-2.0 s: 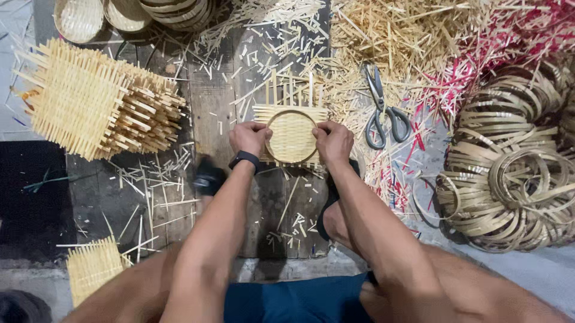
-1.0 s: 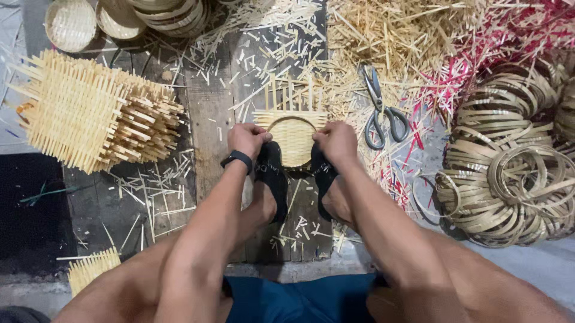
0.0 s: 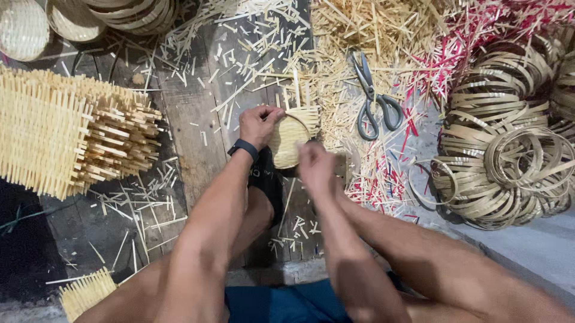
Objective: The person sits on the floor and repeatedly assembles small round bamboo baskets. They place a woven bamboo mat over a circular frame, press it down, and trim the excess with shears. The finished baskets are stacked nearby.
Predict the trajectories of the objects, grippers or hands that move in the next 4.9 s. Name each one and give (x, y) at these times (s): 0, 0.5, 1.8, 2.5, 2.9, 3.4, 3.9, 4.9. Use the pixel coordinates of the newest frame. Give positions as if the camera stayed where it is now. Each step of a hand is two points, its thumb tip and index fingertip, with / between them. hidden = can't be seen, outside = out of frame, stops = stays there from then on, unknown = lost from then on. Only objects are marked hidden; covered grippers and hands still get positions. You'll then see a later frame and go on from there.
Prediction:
large metal shears: (371, 96) (371, 96) (371, 96) (372, 100) (371, 113) (331, 123) (331, 119) (338, 121)
round wooden mold with block handle: hidden hidden hidden (286, 149) (288, 122) (291, 126) stops
woven bamboo mat: (289, 139) (288, 140) (309, 132) hidden hidden hidden hidden hidden
bamboo rim ring: (286, 141) (287, 141) (308, 134) (286, 149) (288, 122) (291, 125) stops
left hand: (281, 111)/(278, 110) (285, 109)/(282, 112) (287, 129)/(290, 119) (303, 163)/(281, 132) (302, 142)/(301, 114) (304, 143)/(289, 110) (298, 147)/(297, 112) (307, 142)/(298, 118)
right hand: (300, 148)/(298, 155) (305, 125)/(306, 128) (348, 122)/(339, 130) (375, 131)/(391, 116) (369, 136)/(375, 122) (342, 140)/(357, 122) (348, 128)/(357, 117) (349, 130)/(363, 117)

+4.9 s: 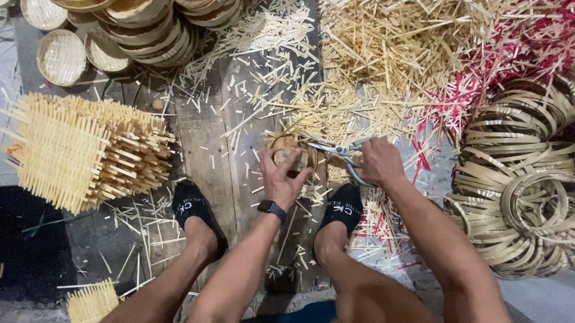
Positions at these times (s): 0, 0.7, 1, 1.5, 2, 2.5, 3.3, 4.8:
large metal shears: (342, 153) (340, 151) (339, 148) (341, 150) (346, 146) (347, 150) (377, 140) (377, 140)
round wooden mold with block handle: (290, 158) (292, 159) (298, 160) (298, 160) (295, 158) (299, 158) (308, 176) (307, 170)
woven bamboo mat: hidden hidden hidden hidden hidden hidden (310, 152) (299, 154)
bamboo rim ring: (290, 157) (292, 158) (297, 159) (298, 160) (295, 158) (299, 157) (310, 158) (300, 162)
left hand: (308, 173)/(299, 149) (302, 176)/(289, 147) (303, 175)/(293, 143) (304, 180)/(307, 149) (309, 178)/(308, 154) (301, 179)/(310, 160) (297, 153)/(296, 145) (283, 149)/(288, 150)
right hand: (353, 163)/(368, 150) (356, 157)/(363, 148) (351, 161)/(364, 149) (355, 158)/(365, 149) (356, 157)/(369, 147) (366, 160)/(371, 156) (326, 160)/(327, 157) (303, 177)/(307, 169)

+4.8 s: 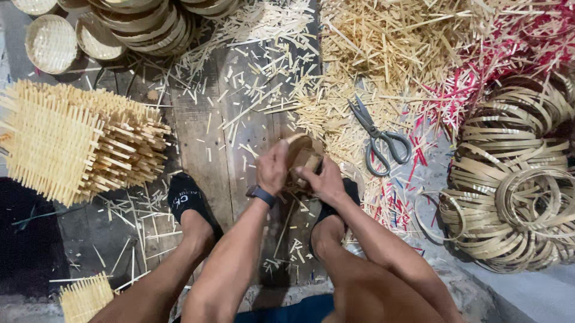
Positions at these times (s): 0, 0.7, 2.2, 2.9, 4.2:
round wooden mold with block handle: (305, 164) (315, 174) (285, 156) (285, 156) hidden
woven bamboo mat: (297, 147) (215, 39) hidden hidden hidden
bamboo rim ring: (298, 156) (215, 39) hidden hidden hidden
woven bamboo mat: (51, 142) (51, 142) (13, 139) (61, 102) (282, 154)
left hand: (282, 143)/(286, 143) (197, 65)/(196, 55) (33, 157)/(27, 149) (76, 141)/(83, 142) (260, 158)/(250, 149)
right hand: (301, 171)/(306, 163) (326, 180)/(319, 174) (313, 165)/(306, 175) (324, 162)/(315, 168) (310, 158)/(316, 156)

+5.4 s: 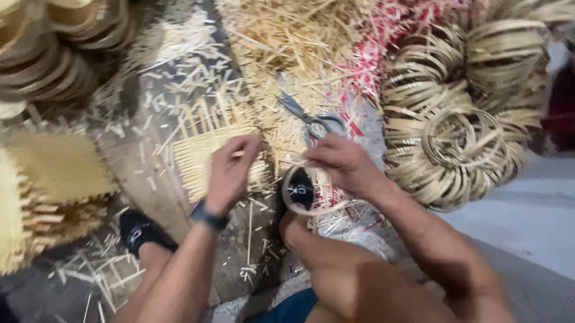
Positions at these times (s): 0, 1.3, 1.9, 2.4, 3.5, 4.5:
bamboo rim ring: (308, 188) (207, 195) (218, 186) (220, 165) stops
left hand: (257, 143)/(260, 139) (173, 162)/(176, 177) (183, 160)/(188, 178) (190, 162)/(187, 160) (199, 170)/(191, 166) (212, 143)/(210, 137)
right hand: (324, 168)/(311, 157) (215, 149)/(235, 165) (228, 142)/(246, 153) (244, 154)/(249, 149) (242, 152)/(247, 150) (228, 184)/(230, 197)

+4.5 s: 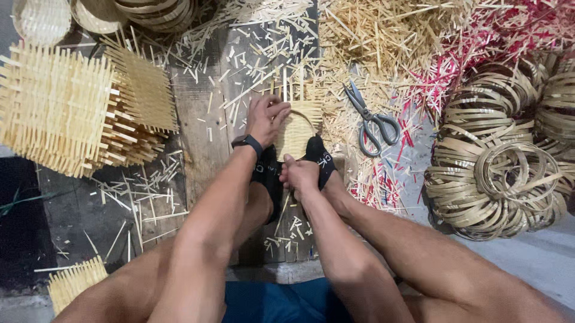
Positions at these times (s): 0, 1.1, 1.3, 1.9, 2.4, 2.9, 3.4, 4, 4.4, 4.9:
large metal shears: (367, 116) (367, 116) (367, 116) (367, 116) (369, 118) (365, 128) (328, 154) (334, 135) (334, 127) (361, 132)
round wooden mold with block handle: hidden hidden hidden hidden (289, 132) (299, 125) (299, 125) (298, 124) (300, 124) (304, 132)
bamboo rim ring: (290, 136) (290, 135) (289, 134) (289, 133) (290, 133) (299, 125) (299, 125) (298, 124) (300, 124) (304, 132)
left hand: (290, 110)/(289, 104) (285, 103)/(284, 104) (289, 102)/(285, 106) (288, 119)/(285, 104) (284, 148)/(281, 137) (311, 140)/(310, 112) (301, 146)/(294, 114) (312, 141)/(303, 108) (312, 142)/(308, 112) (303, 155)/(310, 124)
right hand: (284, 155)/(283, 168) (309, 121)/(313, 125) (306, 116)/(311, 126) (376, 96)/(383, 98) (375, 145)/(385, 133) (361, 146)/(366, 138) (324, 160)/(331, 172) (345, 145)/(360, 136) (345, 139)/(362, 128) (352, 133)/(362, 140)

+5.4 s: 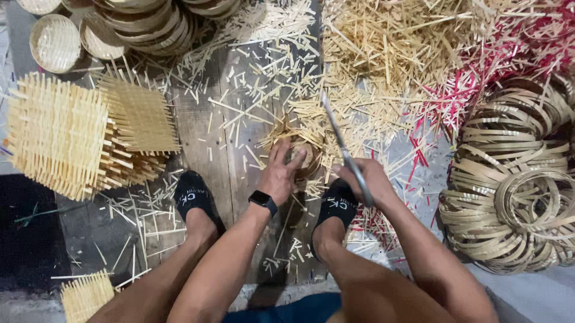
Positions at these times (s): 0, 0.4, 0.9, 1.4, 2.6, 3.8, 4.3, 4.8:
large metal shears: (346, 156) (345, 159) (347, 151) (338, 144) (337, 146) (339, 145) (340, 143) (388, 132)
left hand: (290, 172)/(305, 151) (308, 165)/(297, 140) (300, 171)/(304, 144) (307, 167)/(306, 148) (307, 168)/(295, 138) (308, 171)/(311, 142) (303, 175)/(316, 153) (271, 141)/(267, 139)
right hand: (337, 168)/(349, 183) (349, 177)/(366, 163) (351, 167)/(370, 153) (345, 160)/(362, 145) (350, 161)/(365, 146) (350, 162)/(367, 143) (348, 158)/(365, 141) (377, 146)/(403, 148)

